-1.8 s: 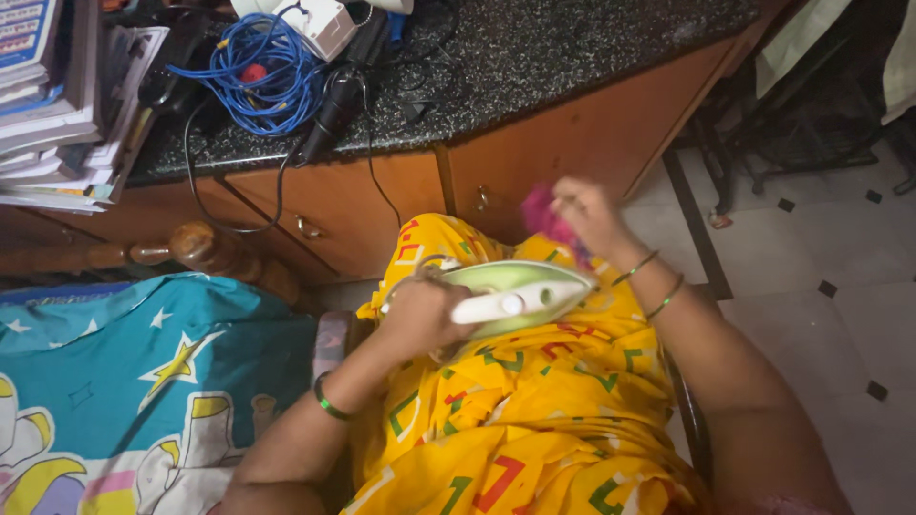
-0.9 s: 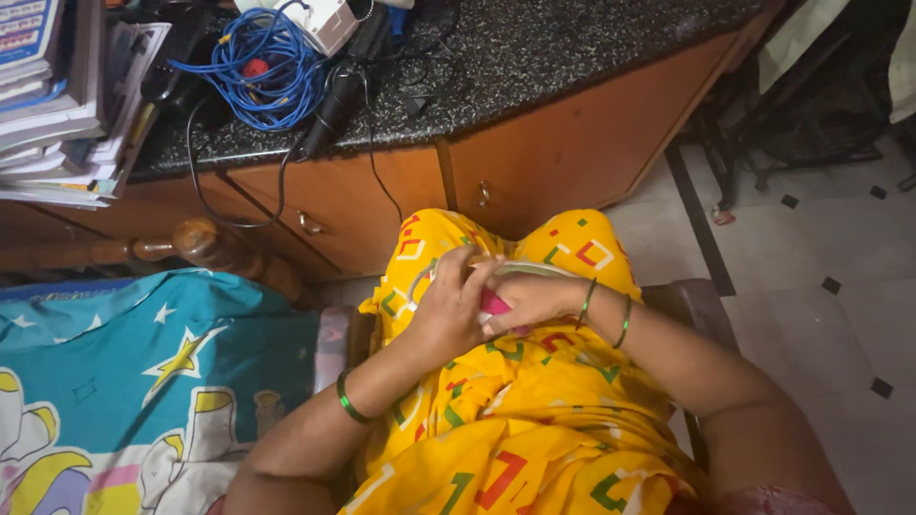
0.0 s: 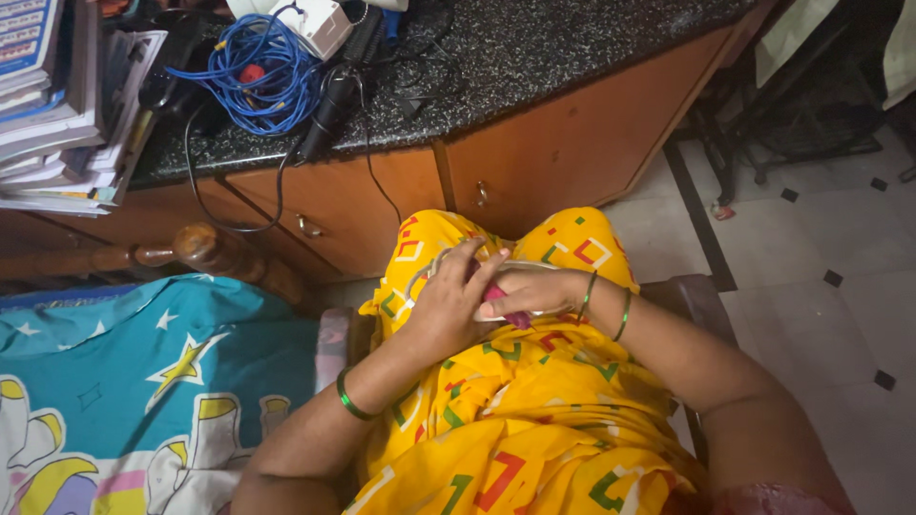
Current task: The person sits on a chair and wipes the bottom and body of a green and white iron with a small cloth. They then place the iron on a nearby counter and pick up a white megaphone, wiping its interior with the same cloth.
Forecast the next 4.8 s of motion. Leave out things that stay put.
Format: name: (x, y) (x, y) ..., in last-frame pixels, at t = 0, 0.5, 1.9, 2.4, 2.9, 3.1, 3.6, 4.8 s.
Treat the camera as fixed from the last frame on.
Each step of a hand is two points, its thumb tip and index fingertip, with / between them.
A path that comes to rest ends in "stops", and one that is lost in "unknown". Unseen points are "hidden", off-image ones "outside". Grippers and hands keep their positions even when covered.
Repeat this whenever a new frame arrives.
green and white iron: (501, 290) (495, 297) (505, 292) (494, 245) (461, 124) (464, 71) (544, 2) outside
small magenta cloth: (499, 299) (513, 291) (527, 253) (548, 176) (516, 208) (541, 205) (528, 251) (557, 239)
left hand: (500, 323)/(504, 254) (501, 329)/(499, 247) (486, 314)/(477, 290) (451, 267)/(440, 251) (426, 176)/(422, 166) (431, 128)/(430, 127) (544, 18)/(533, 16) (594, 52)/outside
right hand: (482, 312)/(471, 308) (509, 306)/(502, 300) (545, 256)/(510, 249) (561, 185)/(546, 162) (509, 200)/(500, 193) (536, 199)/(533, 190) (524, 240)/(516, 233) (552, 226)/(545, 221)

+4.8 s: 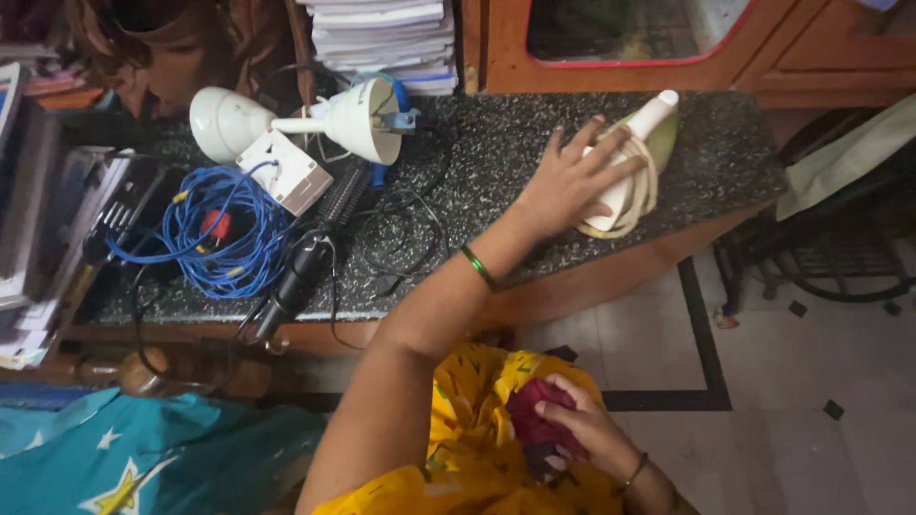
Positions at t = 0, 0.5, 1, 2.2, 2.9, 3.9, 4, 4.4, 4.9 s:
green and white iron: (630, 169) (616, 155) stops
small magenta cloth: (544, 421) (550, 411) (507, 421) (558, 368) (592, 351) (703, 347) (648, 330) (519, 315) (566, 309)
white double-cone fixture (megaphone-like): (298, 124) (298, 124) (299, 130) (396, 212) (464, 397) (445, 368) (455, 373) (440, 385) (452, 380)
left hand: (607, 215)/(643, 157) (494, 157)/(497, 95) (349, 164)/(344, 104) (425, 224)/(448, 173) (481, 413)/(496, 378) (467, 366)/(474, 325) (472, 362)/(480, 328) (476, 375)/(477, 334) (473, 367)/(469, 326)
right hand: (539, 407)/(532, 391) (548, 392)/(540, 372) (505, 401)/(492, 388) (589, 351)/(564, 345) (579, 351)/(570, 334) (745, 325)/(724, 324) (691, 309)/(676, 303) (503, 327)/(499, 315) (582, 289)/(567, 280)

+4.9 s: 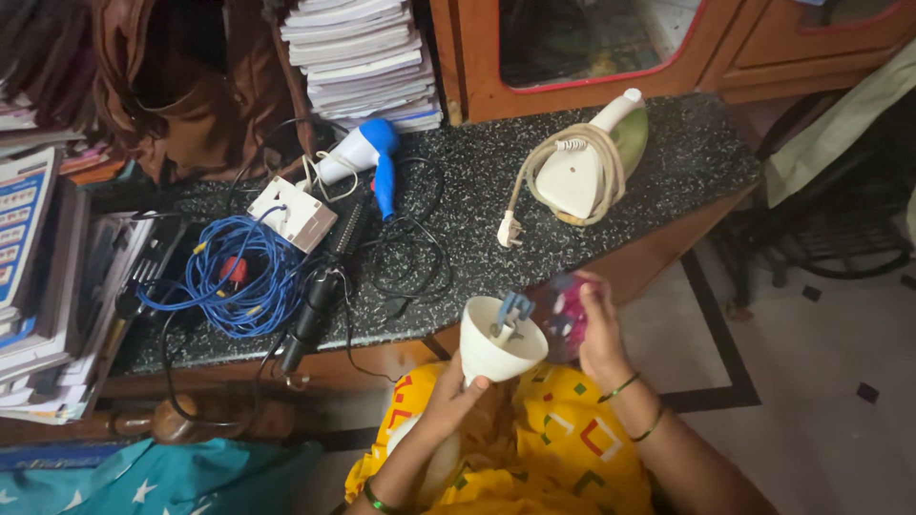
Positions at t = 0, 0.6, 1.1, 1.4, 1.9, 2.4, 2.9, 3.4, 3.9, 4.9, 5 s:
small magenta cloth: (568, 312) (553, 341) (538, 370) (554, 357) (527, 362) (520, 361) (568, 292) (515, 351) (532, 327) (570, 291) (577, 295)
white double-cone fixture (megaphone-like): (468, 391) (466, 393) (472, 394) (473, 393) (464, 400) (447, 380) (444, 382) (445, 375) (450, 360) (504, 376) (511, 384)
left hand: (486, 377)/(479, 339) (511, 387)/(488, 349) (472, 365)/(500, 366) (470, 359)/(497, 367) (447, 358)/(494, 386) (484, 374)/(469, 334) (420, 339)/(456, 349) (463, 352)/(436, 318) (463, 336)/(431, 302) (501, 358)/(514, 341) (498, 357)/(523, 350)
right hand: (581, 291)/(566, 284) (517, 360)/(521, 352) (518, 383)/(518, 364) (566, 358)/(535, 351) (527, 376)/(523, 359) (509, 382)/(510, 358) (571, 292)/(564, 291) (533, 326)/(521, 325) (543, 333)/(542, 314) (567, 337)/(544, 307) (582, 344)/(546, 309)

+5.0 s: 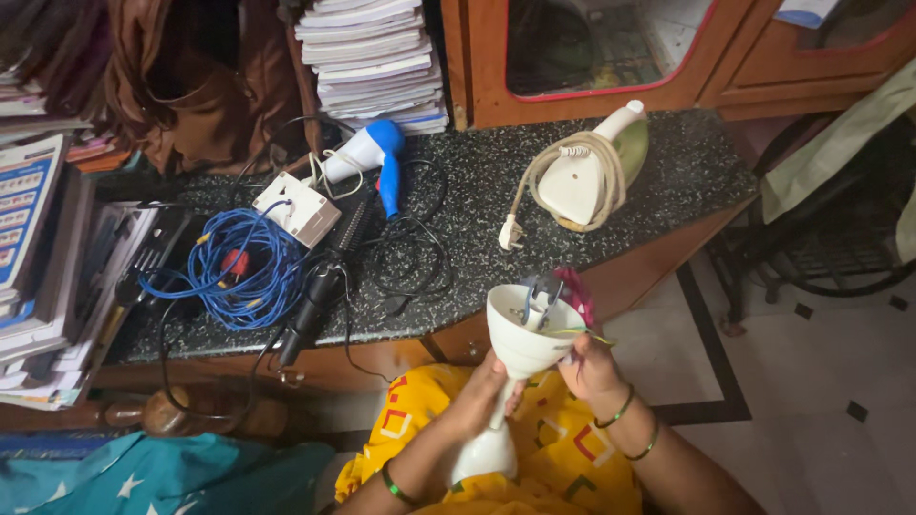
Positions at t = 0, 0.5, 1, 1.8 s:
small magenta cloth: (574, 296) (542, 364) (501, 384) (515, 346)
white double-cone fixture (megaphone-like): (508, 383) (508, 373) (489, 384) (413, 346)
left hand: (496, 356)/(521, 351) (488, 352)/(501, 342) (479, 376)/(483, 352) (371, 352)/(393, 328)
right hand: (579, 343)/(543, 310) (517, 365)/(511, 352) (481, 402)/(478, 384) (508, 352)/(502, 314)

